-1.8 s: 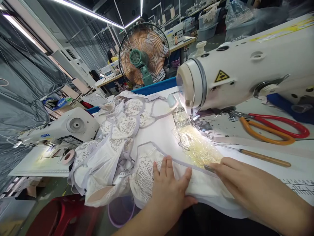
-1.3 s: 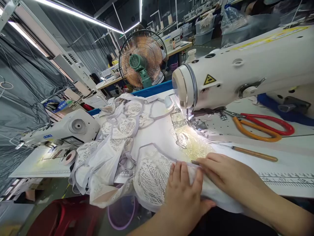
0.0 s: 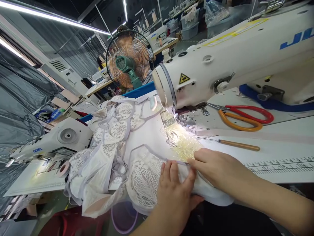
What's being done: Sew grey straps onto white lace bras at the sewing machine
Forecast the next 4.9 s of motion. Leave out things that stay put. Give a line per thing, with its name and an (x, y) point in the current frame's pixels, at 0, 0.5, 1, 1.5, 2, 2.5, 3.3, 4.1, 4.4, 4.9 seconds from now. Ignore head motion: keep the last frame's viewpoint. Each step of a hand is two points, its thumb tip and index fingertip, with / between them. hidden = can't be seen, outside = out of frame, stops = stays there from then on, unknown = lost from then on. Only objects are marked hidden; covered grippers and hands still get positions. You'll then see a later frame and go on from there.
white lace bra with grey trim: (151, 178) (152, 178) (156, 178) (157, 178) (156, 178) (157, 179) (160, 178) (159, 179) (157, 180) (156, 179)
small grey blade: hidden (205, 163) hidden hidden hidden hidden hidden hidden (254, 173) (218, 164)
left hand: (204, 199)/(193, 167) (205, 200)/(194, 168) (224, 209)/(211, 171) (222, 211)/(217, 172) (224, 213)/(216, 172) (222, 213)/(217, 173) (243, 225)/(236, 176) (236, 221)/(235, 176) (237, 221)/(236, 178) (236, 227)/(233, 184)
right hand: (201, 165)/(196, 170) (219, 169)/(209, 169) (213, 169)/(204, 168) (227, 173)/(220, 177) (226, 172)/(217, 174) (244, 178)/(232, 181) (244, 176)/(238, 182) (245, 175)/(236, 179) (270, 178)/(247, 174) (231, 172)/(235, 183)

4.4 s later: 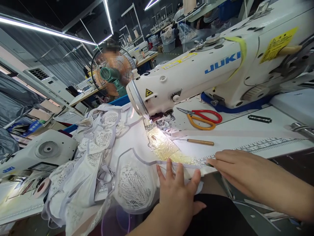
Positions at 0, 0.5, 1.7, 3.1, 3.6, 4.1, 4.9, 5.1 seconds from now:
white lace bra with grey trim: (139, 183) (140, 182) (133, 173) (120, 217) outside outside outside outside
small grey blade: (210, 165) (187, 160) (149, 152) (149, 168) (158, 199) (170, 179) (182, 159) (182, 159)
left hand: (205, 208)/(200, 170) (203, 213)/(197, 176) (178, 219)/(179, 194) (108, 194)/(115, 181) outside/(143, 234) outside/(158, 231) (146, 218)/(157, 209) (147, 220)/(157, 215)
right hand: (219, 166)/(206, 166) (196, 166)/(199, 175) (156, 160)/(155, 163) (148, 196)/(140, 182) (164, 233)/(158, 212) unknown

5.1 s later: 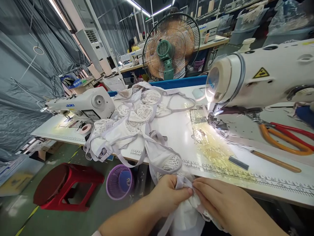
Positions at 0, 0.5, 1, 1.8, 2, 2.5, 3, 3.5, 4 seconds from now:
white lace bra with grey trim: (184, 205) (185, 202) (187, 203) (192, 204) (192, 205) (192, 204) (194, 204) (196, 204) (202, 206)
left hand: (198, 192)/(199, 194) (198, 193)/(199, 194) (201, 196)/(200, 192) (209, 196)/(203, 190) (213, 198)/(205, 193) (212, 193)/(204, 187) (212, 195)/(207, 185) (218, 199)/(210, 188) (214, 198)/(208, 195)
right hand: (199, 189)/(198, 197) (196, 183)/(201, 194) (197, 183)/(203, 193) (201, 183)/(206, 192) (203, 182)/(207, 190) (205, 186)/(209, 194) (206, 179)/(212, 192) (211, 171)/(214, 180) (212, 170)/(211, 175)

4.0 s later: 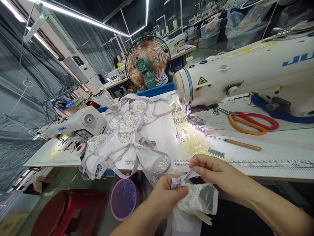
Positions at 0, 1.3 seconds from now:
left hand: (190, 190)/(191, 189) (197, 189)/(183, 197)
right hand: (188, 165)/(191, 170) (230, 154)/(226, 155)

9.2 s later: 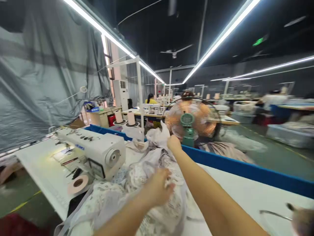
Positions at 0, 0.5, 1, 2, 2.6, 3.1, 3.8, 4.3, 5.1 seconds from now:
white lace bra with grey trim: hidden (168, 140) (164, 140) (157, 139) stops
white lace bra with grey trim: (172, 206) (172, 206) (172, 206) (165, 197) hidden hidden hidden hidden hidden
left hand: (169, 181)/(169, 171) (167, 210)/(169, 200) (168, 209)/(169, 201) (165, 209)/(165, 205) outside outside outside outside outside

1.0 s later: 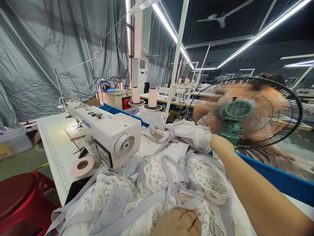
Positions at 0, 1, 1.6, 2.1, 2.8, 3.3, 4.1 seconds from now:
white lace bra with grey trim: (190, 131) (179, 129) stops
white lace bra with grey trim: (206, 187) (204, 219) hidden hidden hidden hidden hidden
left hand: (197, 234)/(199, 221) outside/(198, 234) unknown

